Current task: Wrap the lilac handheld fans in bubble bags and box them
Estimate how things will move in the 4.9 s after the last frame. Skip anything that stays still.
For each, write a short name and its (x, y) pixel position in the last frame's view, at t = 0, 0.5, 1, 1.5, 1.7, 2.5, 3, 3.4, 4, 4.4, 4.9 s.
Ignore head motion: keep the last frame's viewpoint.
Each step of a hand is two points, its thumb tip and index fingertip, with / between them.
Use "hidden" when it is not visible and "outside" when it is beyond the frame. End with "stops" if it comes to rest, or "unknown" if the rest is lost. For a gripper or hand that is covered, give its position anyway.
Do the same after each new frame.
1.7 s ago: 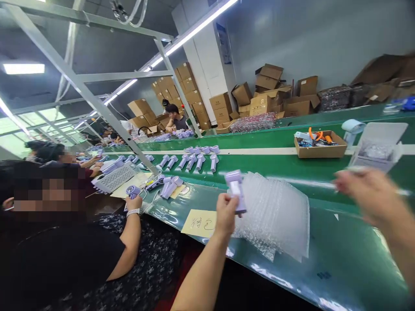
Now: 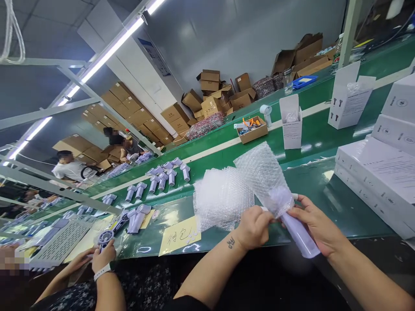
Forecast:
lilac handheld fan: (295, 225) (279, 202) (273, 193) (269, 190) (300, 221) (249, 174) (276, 189) hidden hidden hidden hidden
clear bubble bag: (264, 177) (267, 191) (260, 210) (266, 225) (309, 263) (230, 193) (271, 210) (286, 213) (261, 137) (263, 119) (264, 121)
white product box: hidden hidden hidden hidden hidden (277, 212) (276, 225) (282, 212) (267, 148) (265, 128) (269, 132)
left hand: (268, 219)/(275, 219) (270, 177)/(266, 181) unknown
right hand: (284, 208)/(286, 197) (282, 189)/(289, 194) (278, 168)/(283, 172) (274, 175)/(280, 184) (300, 186)/(304, 196) (323, 200)/(300, 190) (275, 202)/(279, 183) (279, 205)/(283, 182) (277, 154)/(272, 132) (274, 130)/(274, 115) (269, 139)/(269, 135)

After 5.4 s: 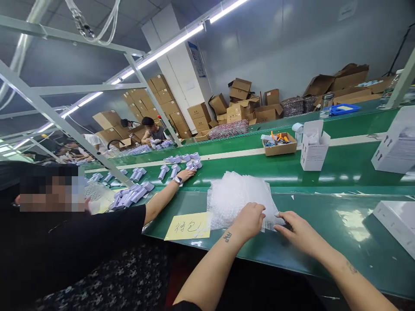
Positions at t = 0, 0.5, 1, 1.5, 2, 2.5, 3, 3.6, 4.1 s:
stack of bubble bags: (239, 199) (239, 199) (239, 199) (239, 199) (246, 203) (244, 207) (244, 206) (244, 207) (240, 207)
clear bubble bag: (261, 203) (274, 196) (277, 197) (280, 203) (266, 198) (264, 198) (261, 199) (262, 200) (257, 202)
left hand: (263, 215)/(265, 213) (269, 219)/(271, 218) (270, 215)/(272, 216) (270, 218)/(269, 211) (238, 204)/(231, 194) (224, 187)/(226, 185) (225, 182)/(224, 192) (226, 192)/(222, 182) (210, 198)/(209, 194)
right hand: (276, 222)/(275, 220) (287, 215)/(290, 203) (295, 214)/(291, 207) (297, 223)/(295, 211) (281, 208)/(282, 214) (272, 209)/(271, 209) (268, 206)/(268, 209) (269, 210)/(271, 214) (264, 216)/(265, 218)

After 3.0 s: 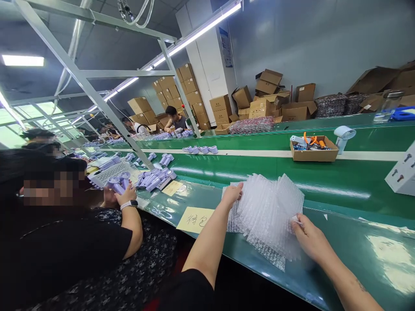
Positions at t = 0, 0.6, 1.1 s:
left hand: (244, 183)/(241, 194) (244, 194)/(240, 182) (226, 197)/(224, 192)
right hand: (294, 221)/(292, 224) (294, 226)/(296, 231) (287, 231)/(288, 234)

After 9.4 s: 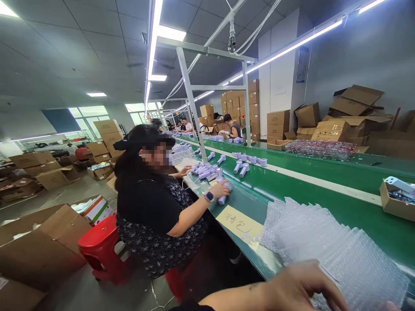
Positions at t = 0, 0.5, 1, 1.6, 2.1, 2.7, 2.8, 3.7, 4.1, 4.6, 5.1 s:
lilac handheld fan: hidden (254, 207) (278, 212) outside outside outside outside hidden outside outside outside
left hand: outside/(342, 307) (263, 210)/(258, 210) (279, 218)/(270, 214) outside outside outside outside outside unknown

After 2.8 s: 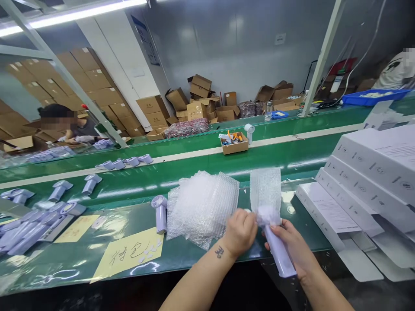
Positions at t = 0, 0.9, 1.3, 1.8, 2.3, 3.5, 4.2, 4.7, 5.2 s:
lilac handheld fan: (276, 242) (273, 179) (257, 204) (231, 218) (230, 182) hidden hidden hidden hidden
clear bubble bag: (266, 195) (251, 192) (236, 236) (207, 247) (182, 221) (246, 143) (256, 143) (264, 143) hidden
white product box: (326, 214) (326, 214) (326, 214) (324, 213) (262, 201) (254, 150) (270, 149) (303, 148) (303, 148)
lilac handheld fan: (160, 213) (160, 213) (160, 213) (160, 213) (160, 213) (159, 213) (210, 235) (271, 262) (267, 247)
clear bubble bag: hidden hidden hidden hidden hidden hidden hidden (233, 194) (242, 196)
left hand: (253, 220)/(255, 218) (256, 180)/(255, 170) (254, 199)/(248, 161) (215, 189)/(217, 186) (201, 161)/(210, 160) (161, 218)/(157, 225) unknown
right hand: (270, 226)/(272, 222) (286, 180)/(288, 181) (272, 174)/(276, 173) (335, 245)/(334, 248) (286, 209)/(274, 206) (250, 142)/(259, 139) unknown

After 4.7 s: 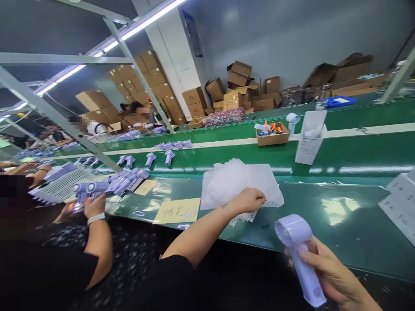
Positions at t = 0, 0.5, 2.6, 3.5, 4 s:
lilac handheld fan: (301, 257) (298, 243) (312, 197) (279, 171) (304, 192)
clear bubble bag: (265, 184) (276, 186) (310, 197) (274, 166) (306, 185)
left hand: (265, 201)/(265, 204) (280, 204)/(284, 207) (311, 202)/(305, 170) (261, 153)/(261, 149) (312, 190)/(304, 176)
right hand: (299, 247)/(292, 232) (290, 225)/(287, 217) (320, 165)/(324, 170) (328, 208)/(323, 194) (301, 206)/(309, 187)

